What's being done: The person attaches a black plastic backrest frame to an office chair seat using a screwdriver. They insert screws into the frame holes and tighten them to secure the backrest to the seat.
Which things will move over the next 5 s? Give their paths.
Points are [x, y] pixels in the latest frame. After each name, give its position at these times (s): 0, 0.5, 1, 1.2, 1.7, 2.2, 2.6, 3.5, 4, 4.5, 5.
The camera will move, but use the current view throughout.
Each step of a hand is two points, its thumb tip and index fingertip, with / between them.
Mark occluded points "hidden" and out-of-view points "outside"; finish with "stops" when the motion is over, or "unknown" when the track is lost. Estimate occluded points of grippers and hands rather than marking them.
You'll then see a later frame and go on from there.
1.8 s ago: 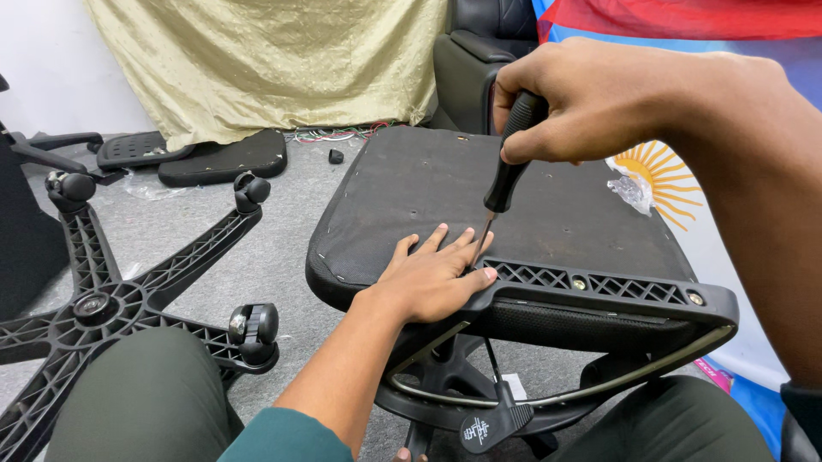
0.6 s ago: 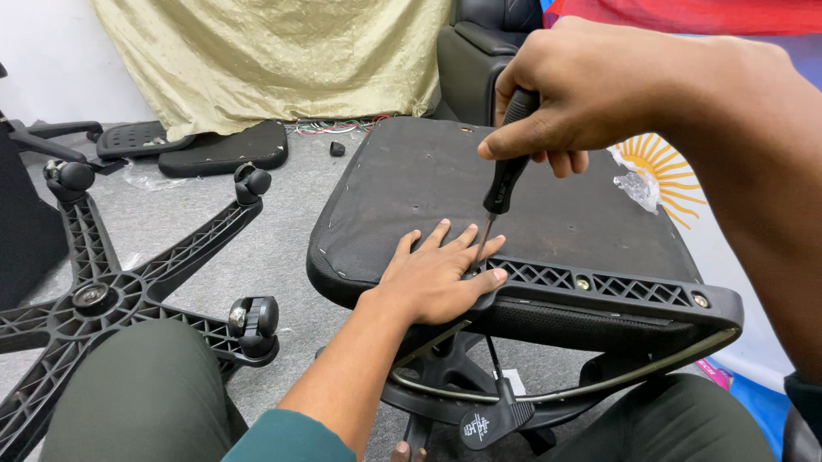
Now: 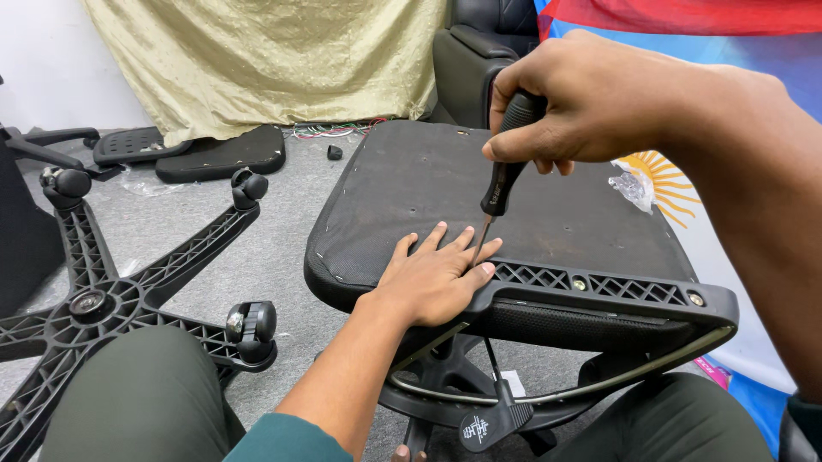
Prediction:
black-handled screwdriver: [502, 180] [512, 183] [546, 191] [551, 206] [541, 199] [546, 200] [545, 206] [543, 198] stops
right hand: [490, 157]/[505, 142] [493, 115]/[546, 128] [551, 161]/[570, 161] [581, 154]/[623, 190] [556, 157]/[583, 170] [550, 164]/[557, 167] [565, 153]/[591, 175] [557, 150]/[590, 165] [569, 148]/[593, 172] [563, 150]/[588, 169] [554, 158]/[568, 153]

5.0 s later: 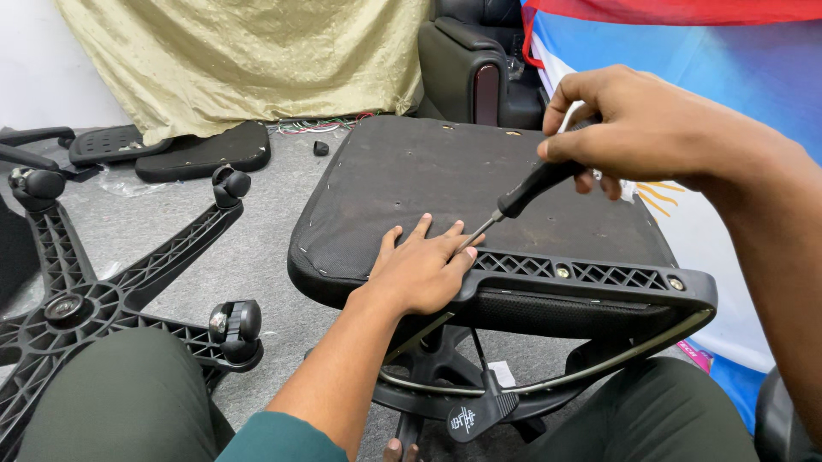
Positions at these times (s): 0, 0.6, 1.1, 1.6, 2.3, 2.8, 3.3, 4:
right hand: [537, 150]/[551, 146] [553, 143]/[575, 164] [538, 152]/[553, 152] [544, 155]/[542, 148] [557, 140]/[576, 164] [542, 148]/[557, 157] [533, 149]/[534, 148] [548, 141]/[584, 165]

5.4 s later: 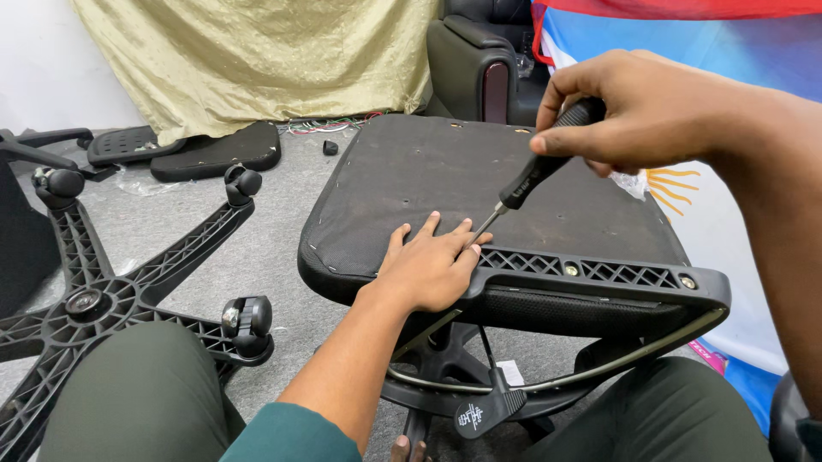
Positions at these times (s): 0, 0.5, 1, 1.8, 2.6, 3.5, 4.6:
right hand: [536, 150]/[552, 144] [537, 148]/[539, 139] [548, 144]/[586, 158] [549, 124]/[563, 128] [525, 141]/[536, 132] [542, 134]/[559, 137] [528, 135]/[548, 136]

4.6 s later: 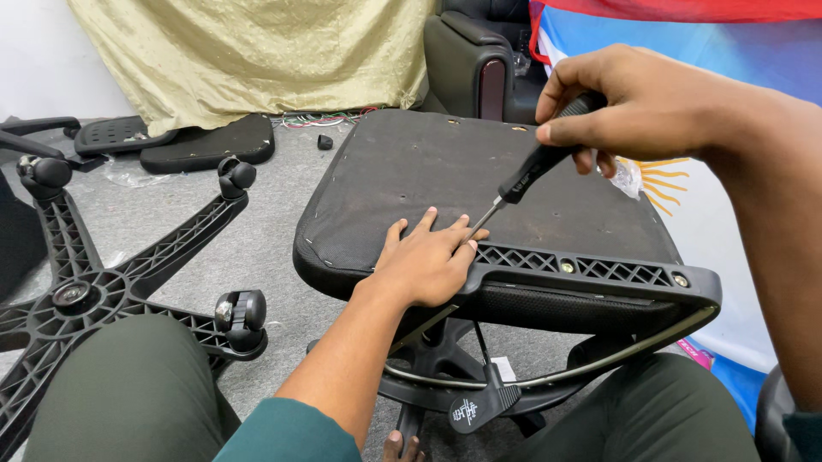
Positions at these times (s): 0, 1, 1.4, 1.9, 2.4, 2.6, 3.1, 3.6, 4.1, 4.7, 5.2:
right hand: [531, 133]/[550, 134] [547, 132]/[569, 136] [541, 135]/[552, 124] [551, 140]/[563, 144] [556, 130]/[569, 126] [543, 134]/[551, 123] [541, 149]/[542, 125] [547, 140]/[548, 134] [560, 130]/[569, 142] [549, 135]/[563, 148] [550, 133]/[562, 139]

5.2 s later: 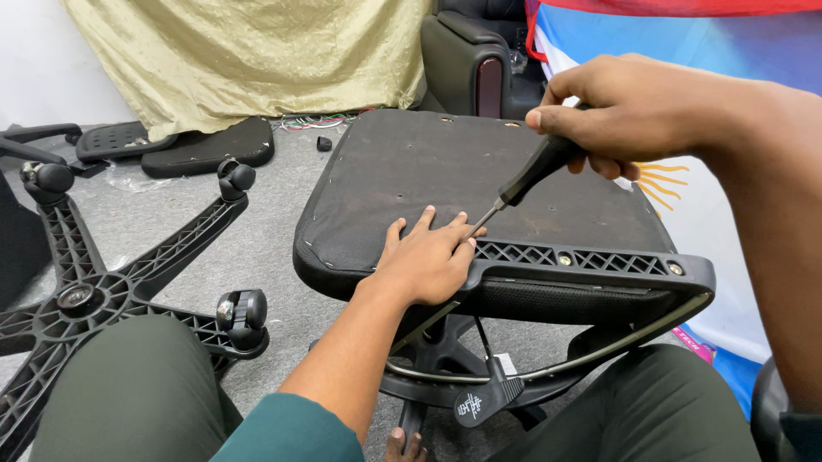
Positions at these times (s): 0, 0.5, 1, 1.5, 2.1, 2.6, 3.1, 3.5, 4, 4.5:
black-handled screwdriver: [529, 176] [534, 172] [534, 174] [534, 176] [533, 177] [533, 176] [536, 171] [533, 165] [539, 172] [549, 178]
right hand: [546, 128]/[558, 134] [548, 135]/[557, 129] [541, 131]/[547, 124] [546, 123]/[566, 132] [538, 131]/[561, 135] [541, 132]/[562, 134] [542, 152]/[553, 128] [534, 150]/[551, 127] [546, 133]/[561, 132] [568, 122]/[588, 143]

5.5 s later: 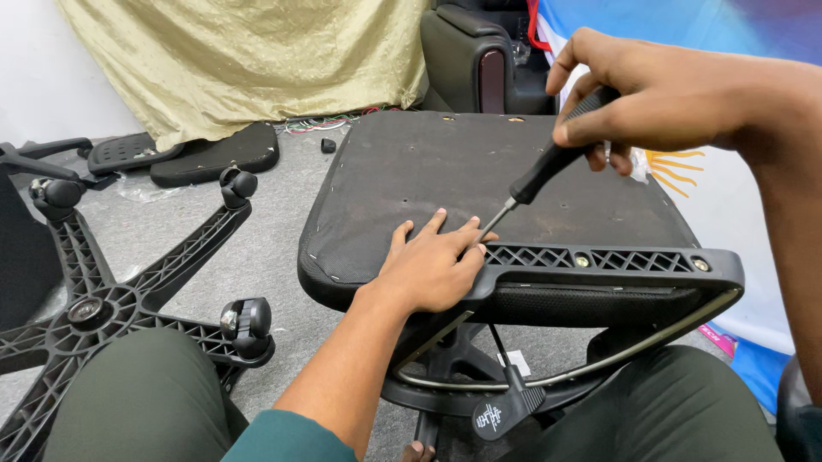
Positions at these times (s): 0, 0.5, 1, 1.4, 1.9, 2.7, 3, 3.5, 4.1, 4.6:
right hand: [551, 131]/[555, 107] [556, 132]/[572, 133] [559, 126]/[578, 137] [554, 129]/[570, 126] [560, 123]/[581, 135] [562, 128]/[584, 135] [568, 126]/[592, 133] [563, 145]/[572, 143] [552, 137]/[562, 129] [559, 136]/[564, 125]

